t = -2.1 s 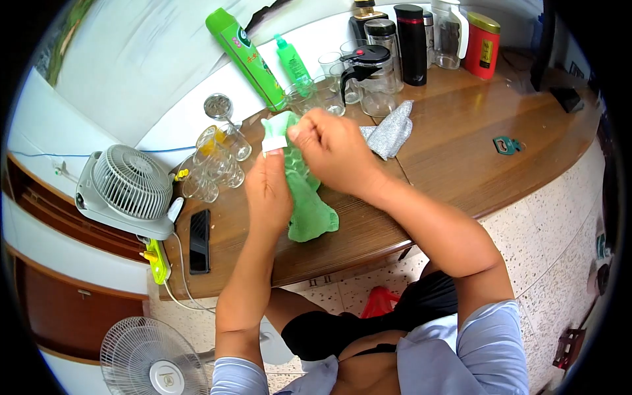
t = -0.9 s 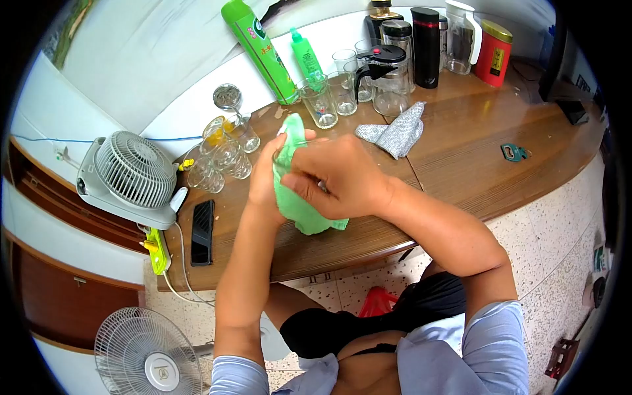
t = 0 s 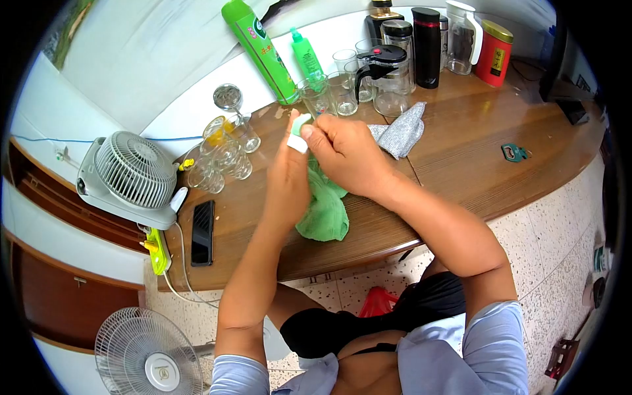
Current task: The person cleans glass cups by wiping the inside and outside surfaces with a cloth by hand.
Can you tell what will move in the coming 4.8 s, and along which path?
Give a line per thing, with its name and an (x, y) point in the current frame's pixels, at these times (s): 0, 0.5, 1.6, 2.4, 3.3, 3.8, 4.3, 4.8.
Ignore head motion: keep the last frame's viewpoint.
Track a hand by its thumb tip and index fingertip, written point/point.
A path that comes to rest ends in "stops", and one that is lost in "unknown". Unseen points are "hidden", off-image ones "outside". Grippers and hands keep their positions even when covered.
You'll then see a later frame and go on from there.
green cleaning cloth: (322, 202) (308, 199) (319, 189) (324, 193) (308, 214) (330, 194) (314, 194) (309, 193)
clear glass mug: (301, 162) (295, 161) (316, 136) (319, 145) (325, 141) (329, 139) (315, 164) (312, 173)
left hand: (298, 136)/(300, 117) (266, 132)/(303, 118) (281, 133)/(287, 131) (299, 140)/(319, 142) (269, 127)/(306, 120) (332, 161)/(338, 144) (296, 138)/(316, 134) (272, 132)/(306, 121)
right hand: (304, 132)/(318, 144) (296, 154)/(320, 147) (303, 128)/(332, 135) (307, 122)/(332, 135) (286, 175)/(316, 181) (318, 108)/(345, 128) (303, 134)/(329, 148) (297, 129)/(326, 153)

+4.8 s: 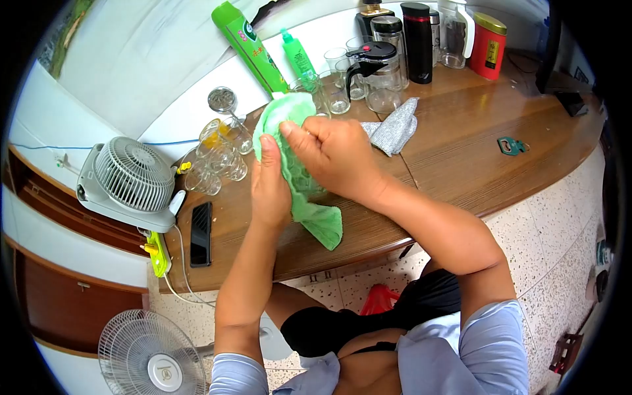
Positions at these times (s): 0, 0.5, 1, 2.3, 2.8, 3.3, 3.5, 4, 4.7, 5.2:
green cleaning cloth: (299, 193) (280, 203) (313, 211) (281, 215) (307, 213) (329, 207) (317, 206) (316, 231) (314, 189) (310, 193)
clear glass mug: (301, 173) (296, 205) (310, 181) (279, 186) hidden hidden hidden hidden (321, 126) (334, 119)
left hand: (260, 134)/(295, 121) (232, 133)/(262, 139) (268, 141)/(300, 132) (217, 140)/(254, 139) (249, 136)/(284, 134) (310, 153)/(309, 123) (279, 135)/(305, 131) (303, 141)/(297, 111) (293, 117)/(311, 126) (292, 137)/(317, 122)
right hand: (285, 130)/(315, 153) (269, 176)/(302, 187) (283, 135)/(308, 158) (266, 163)/(285, 165) (280, 158)/(305, 164) (304, 106)/(325, 130) (289, 129)/(312, 148) (308, 101)/(328, 124) (326, 76)/(341, 113) (332, 74)/(353, 108)

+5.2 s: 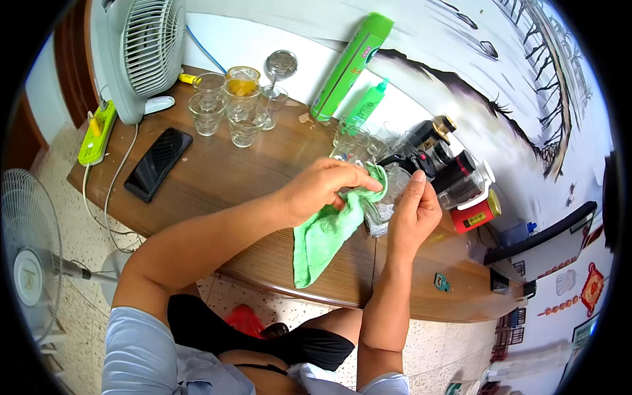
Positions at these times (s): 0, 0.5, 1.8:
green cleaning cloth: (326, 229) (324, 233) (334, 249)
clear glass mug: (387, 196) (385, 198) (366, 199)
left hand: (357, 182)/(376, 187) (375, 194)/(372, 184) (360, 173)/(359, 190)
right hand: (420, 174)/(404, 201) (412, 179)/(401, 209) (385, 174)/(381, 205)

